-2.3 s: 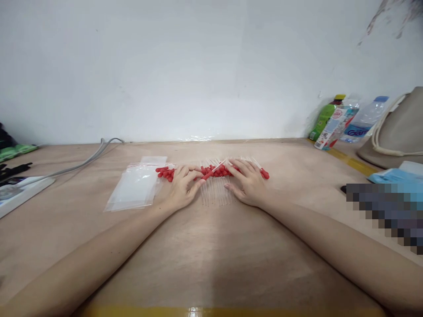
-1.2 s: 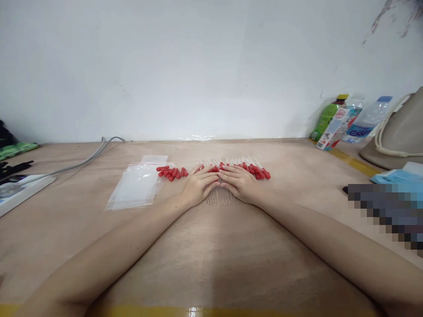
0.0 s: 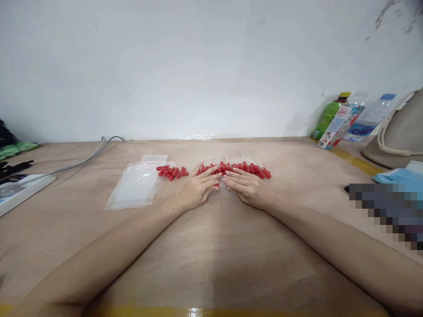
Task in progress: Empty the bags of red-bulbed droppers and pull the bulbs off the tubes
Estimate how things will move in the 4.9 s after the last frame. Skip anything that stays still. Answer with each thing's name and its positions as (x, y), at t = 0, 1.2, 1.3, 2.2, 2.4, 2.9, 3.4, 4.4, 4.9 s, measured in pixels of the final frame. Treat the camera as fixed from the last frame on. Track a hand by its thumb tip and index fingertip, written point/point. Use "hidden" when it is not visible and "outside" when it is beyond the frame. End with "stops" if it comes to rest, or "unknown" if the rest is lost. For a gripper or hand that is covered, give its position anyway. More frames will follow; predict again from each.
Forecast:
red rubber bulb: (217, 188) (180, 167) hidden hidden hidden hidden hidden hidden hidden
clear dropper tube: (224, 187) (234, 185) (233, 186) hidden hidden hidden hidden hidden hidden
red rubber bulb: hidden (203, 170) (203, 170) (197, 167) (202, 176) (211, 184) (215, 183) (216, 190) (185, 159)
clear dropper tube: hidden hidden hidden (203, 156) (216, 168) (224, 184) (222, 183) (224, 190) (236, 177)
left hand: (218, 186)/(220, 188) (190, 166)/(185, 169) (197, 167)/(191, 170) (197, 170)/(192, 173) (203, 179)/(199, 178) (214, 187)/(213, 178) (219, 186)/(220, 182) (217, 190)/(217, 192) (184, 161)/(189, 160)
right hand: (235, 185)/(220, 183) (239, 184)/(234, 183) (236, 185)/(233, 184) (237, 177)/(234, 167) (231, 180)/(229, 164) (225, 184)/(220, 180) (224, 186)/(218, 180) (230, 191)/(222, 189) (247, 181)/(239, 176)

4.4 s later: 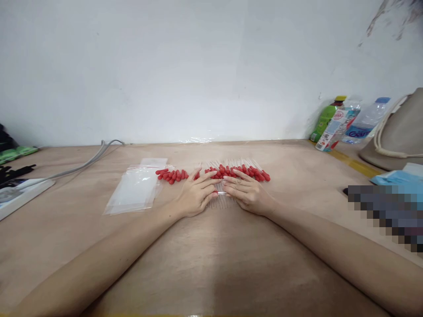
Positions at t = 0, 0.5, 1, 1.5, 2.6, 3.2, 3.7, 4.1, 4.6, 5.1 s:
red rubber bulb: (215, 194) (185, 162) (168, 169) hidden hidden hidden hidden hidden hidden hidden
clear dropper tube: (223, 194) (236, 180) (237, 189) hidden hidden hidden hidden hidden hidden hidden
red rubber bulb: (195, 179) (195, 179) (195, 179) (195, 174) (211, 183) (215, 184) (217, 190) (215, 190) (214, 192) (170, 157)
clear dropper tube: hidden hidden hidden hidden (224, 184) (221, 185) (221, 190) (221, 190) (223, 191) (240, 178)
left hand: (217, 193)/(217, 196) (184, 165)/(189, 163) (177, 169)/(172, 166) (200, 175)/(191, 177) (209, 185)/(209, 180) (216, 187)/(218, 184) (217, 190)/(220, 188) (217, 191)/(221, 188) (215, 192)/(219, 190) (171, 160)/(175, 156)
right hand: (229, 194)/(221, 192) (246, 184)/(239, 179) (242, 186)/(238, 187) (232, 195)/(234, 188) (225, 186)/(220, 182) (224, 188)/(216, 181) (226, 190)/(218, 189) (227, 191)/(219, 192) (234, 191)/(223, 191) (248, 183)/(243, 179)

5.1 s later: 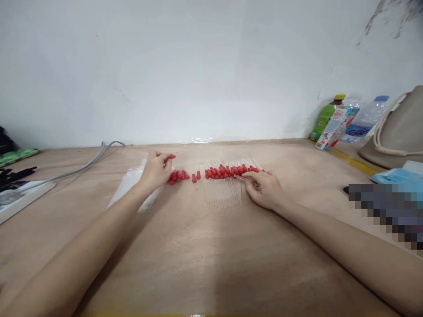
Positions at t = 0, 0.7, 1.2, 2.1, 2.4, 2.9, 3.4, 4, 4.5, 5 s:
red rubber bulb: (171, 158) (165, 168) hidden hidden hidden hidden hidden hidden hidden hidden
clear dropper tube: (241, 178) (241, 190) hidden hidden hidden hidden hidden hidden hidden hidden
red rubber bulb: (194, 179) (194, 179) (194, 179) (200, 176) (213, 188) (216, 190) (217, 194) (215, 195) (188, 167) (181, 169)
clear dropper tube: hidden hidden hidden (210, 167) (225, 185) (222, 189) (222, 194) (223, 194) (235, 180) (239, 182)
left hand: (172, 160)/(175, 157) (175, 164)/(170, 167) (196, 176)/(188, 179) (199, 181)/(197, 181) (208, 190)/(207, 188) (219, 193)/(220, 188) (218, 194)/(222, 192) (218, 195)/(219, 196) (186, 170)/(191, 168) (182, 170)/(184, 171)
right hand: (248, 183)/(243, 179) (245, 186)/(243, 188) (239, 186)/(238, 188) (245, 180)/(243, 176) (232, 187)/(228, 175) (227, 190)/(220, 186) (226, 194)/(218, 193) (230, 195)/(223, 196) (244, 182)/(239, 178) (245, 183)/(241, 183)

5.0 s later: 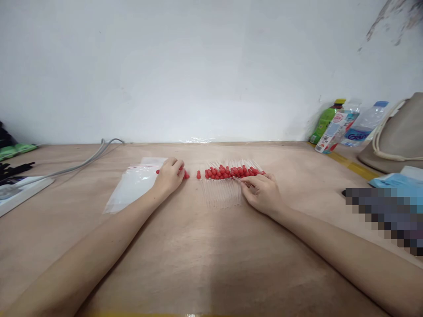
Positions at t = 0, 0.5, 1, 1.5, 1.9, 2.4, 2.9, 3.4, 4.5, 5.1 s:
red rubber bulb: (198, 174) (198, 174) (198, 174) (195, 171) (207, 186) (211, 189) (216, 193) (215, 197) (160, 165) (158, 171)
clear dropper tube: hidden hidden hidden (199, 164) (221, 181) (224, 190) (221, 193) (222, 197) (237, 182) hidden
left hand: (182, 169)/(184, 170) (195, 176)/(191, 174) (202, 176)/(194, 177) (194, 174)/(190, 178) (201, 190)/(201, 188) (212, 195)/(214, 184) (217, 194)/(220, 192) (216, 198)/(220, 196) (161, 165)/(155, 163) (163, 160)/(162, 161)
right hand: (245, 184)/(241, 183) (232, 199)/(232, 188) (234, 196)/(230, 186) (239, 187)/(234, 179) (230, 193)/(227, 173) (228, 191)/(221, 188) (225, 194)/(218, 190) (229, 199)/(221, 197) (241, 186)/(238, 186) (231, 201)/(234, 190)

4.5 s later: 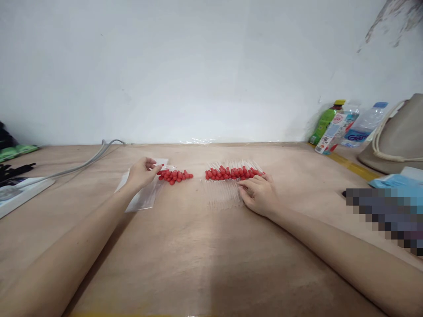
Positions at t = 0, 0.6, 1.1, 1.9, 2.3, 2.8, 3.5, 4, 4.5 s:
red rubber bulb: (208, 174) (208, 174) (207, 173) (204, 183) (211, 188) (215, 191) (216, 197) (197, 179) (161, 165)
clear dropper tube: hidden hidden hidden (221, 183) (224, 188) (223, 192) (222, 196) (231, 182) (237, 178)
left hand: (161, 166)/(155, 164) (163, 161)/(162, 162) (214, 174)/(205, 174) (201, 185)/(201, 182) (207, 191)/(208, 188) (217, 194)/(219, 190) (217, 197)/(218, 198) (197, 179)/(199, 179) (162, 166)/(160, 165)
right hand: (242, 187)/(238, 187) (231, 202)/(234, 191) (243, 180)/(240, 183) (233, 189)/(230, 170) (227, 191)/(219, 184) (225, 194)/(219, 185) (228, 198)/(221, 196) (239, 188)/(234, 183) (245, 184)/(242, 183)

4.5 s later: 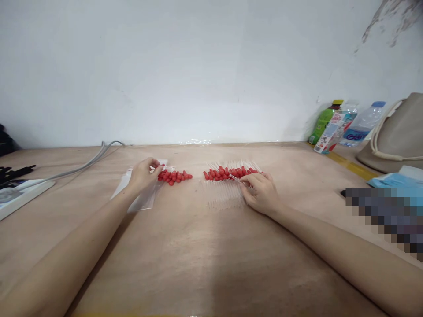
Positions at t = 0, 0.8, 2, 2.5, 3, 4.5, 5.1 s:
clear dropper tube: (236, 179) (238, 190) hidden hidden hidden hidden hidden
red rubber bulb: (206, 175) (206, 175) (206, 185) (209, 193) (216, 197) (163, 162) (163, 172)
clear dropper tube: hidden hidden (224, 184) (223, 193) (222, 197) (237, 181) (238, 187)
left hand: (162, 167)/(160, 166) (185, 170)/(184, 169) (204, 189)/(207, 183) (214, 199)/(217, 187) (219, 197)/(219, 195) (164, 165)/(161, 160) (174, 167)/(173, 167)
right hand: (244, 184)/(241, 184) (239, 187)/(238, 189) (231, 190)/(230, 170) (229, 193)/(223, 188) (225, 197)/(221, 194) (244, 185)/(241, 184) (241, 186)/(239, 188)

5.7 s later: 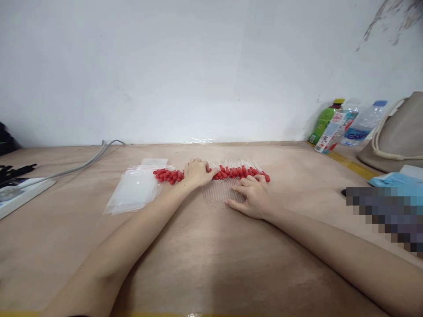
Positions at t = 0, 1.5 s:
red-bulbed dropper: (213, 171) (215, 193)
left hand: (219, 169)/(209, 173) (213, 198)/(212, 189)

